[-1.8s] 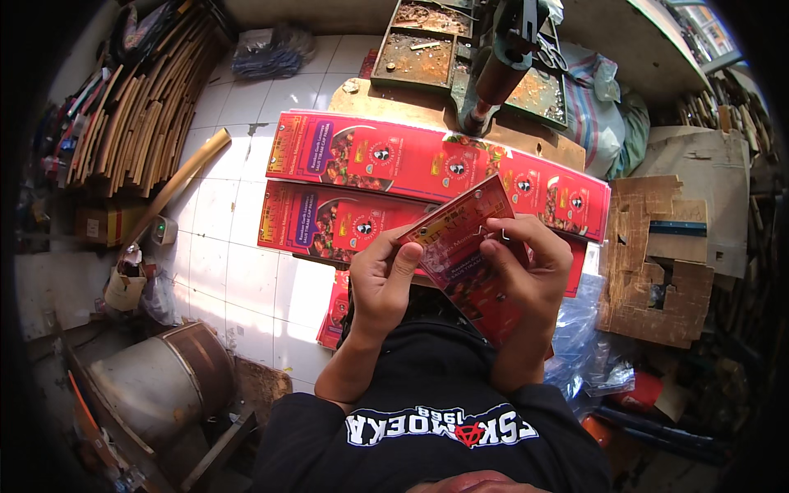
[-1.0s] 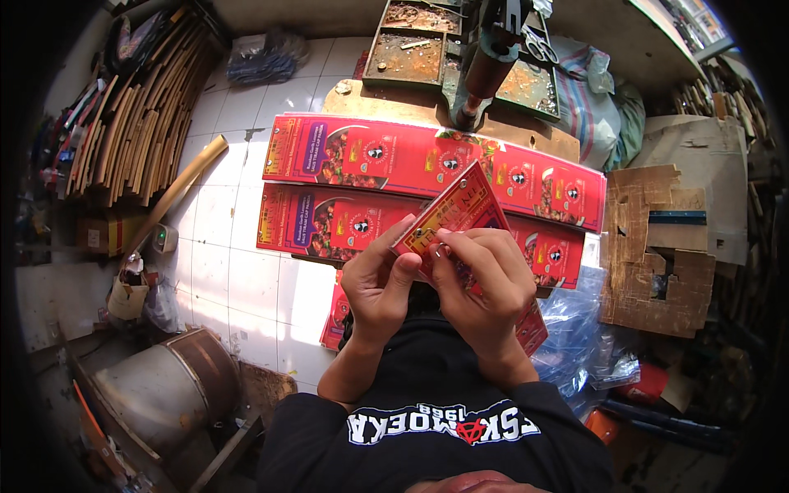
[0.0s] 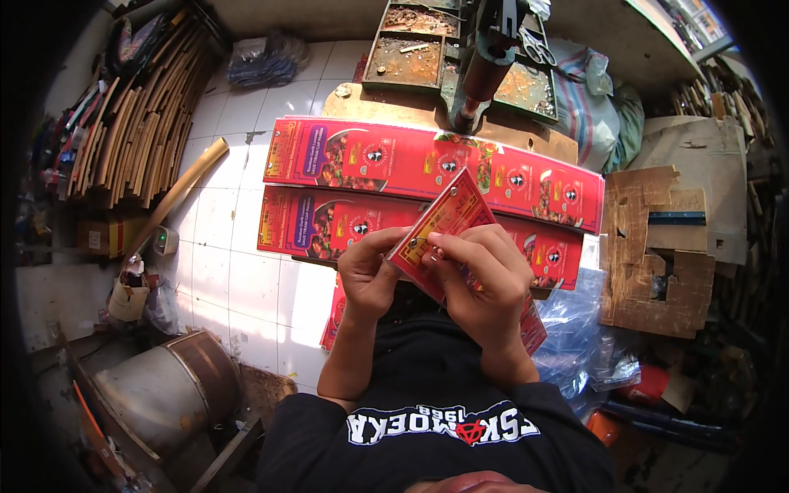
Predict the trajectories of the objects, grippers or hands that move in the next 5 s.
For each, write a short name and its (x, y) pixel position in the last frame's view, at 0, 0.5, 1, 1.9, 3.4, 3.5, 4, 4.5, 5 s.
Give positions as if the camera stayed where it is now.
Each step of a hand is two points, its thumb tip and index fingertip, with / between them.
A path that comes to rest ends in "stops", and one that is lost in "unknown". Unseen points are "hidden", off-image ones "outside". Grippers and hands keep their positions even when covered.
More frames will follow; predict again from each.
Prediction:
red printed card strip with grey back: (459, 222) (438, 226) (458, 296) (468, 263) (428, 324) stops
small metal wire hook: (435, 251) (432, 252) (443, 230) (497, 261) (441, 256) (440, 256) (434, 257) (431, 256) (437, 264)
left hand: (395, 255)/(400, 229) (401, 251)/(393, 240) (399, 251)/(399, 241) (412, 231)/(425, 222) (400, 260)/(424, 241) (402, 257)/(425, 239) stops
right hand: (434, 256)/(439, 237) (429, 263)/(433, 239) (442, 244)/(443, 221) (497, 271)/(503, 241) (447, 260)/(446, 237) (446, 261)/(447, 238) (441, 265)/(444, 242) (444, 261)/(448, 245) (440, 267)/(448, 252)

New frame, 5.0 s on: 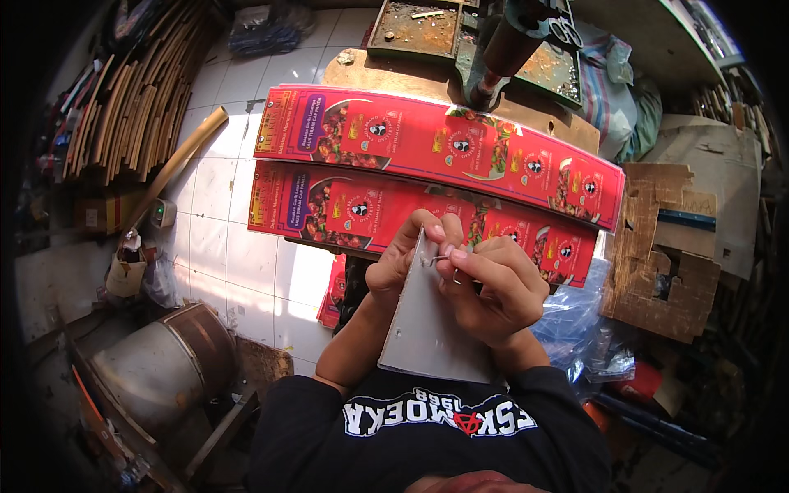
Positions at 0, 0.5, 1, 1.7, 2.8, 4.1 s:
red printed card strip with grey back: (430, 328) (430, 326) (429, 326) (432, 327) (424, 322) (419, 341)
small metal wire hook: (444, 261) (450, 261) (446, 259) (447, 260) (442, 260) (429, 280)
left hand: (408, 250)/(435, 231) (405, 250)/(433, 233) (405, 251)/(433, 234) (410, 258)/(435, 244) (403, 239)/(419, 238) (390, 271)/(404, 268)
right hand: (446, 263)/(457, 251) (449, 260)/(459, 247) (446, 261)/(456, 248) (447, 255)/(459, 248) (443, 252)/(460, 250) (431, 278)/(438, 272)

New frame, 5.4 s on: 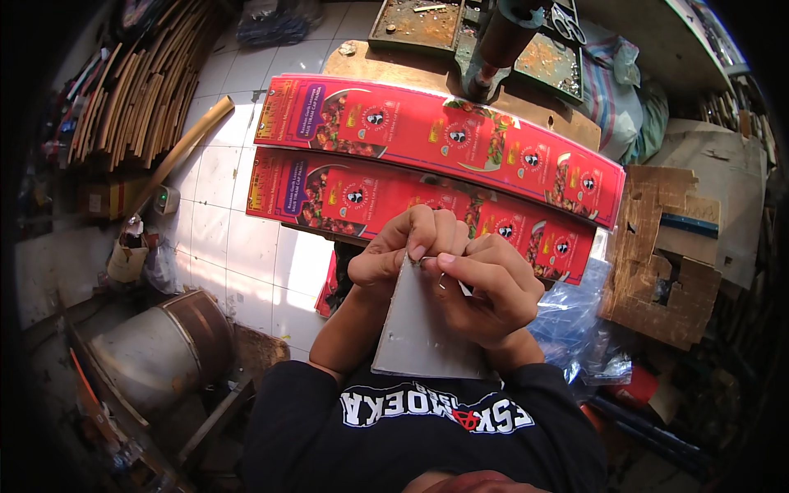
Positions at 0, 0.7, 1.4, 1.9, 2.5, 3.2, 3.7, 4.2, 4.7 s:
red printed card strip with grey back: (422, 330) (421, 328) (400, 324) (455, 245) (484, 197) (481, 199) (479, 202) (457, 198) (461, 236)
small metal wire hook: (435, 270) (451, 271) (425, 253) (587, 246) (444, 209) (434, 203) (433, 203) (433, 205) (488, 214)
left hand: (397, 257)/(408, 256) (395, 255)/(412, 252) (328, 267)/(347, 263) (377, 231)/(368, 208) (416, 218)/(403, 178) (409, 216)/(408, 181) (411, 217)/(411, 181) (405, 223)/(408, 187) (396, 225)/(417, 191)
right hand: (437, 266)/(445, 258) (438, 257)/(453, 252) (416, 261)/(419, 251) (572, 242)/(575, 230) (440, 214)/(456, 191) (451, 220)/(444, 200) (443, 217)/(443, 204) (441, 217)/(444, 204) (488, 224)/(494, 200)

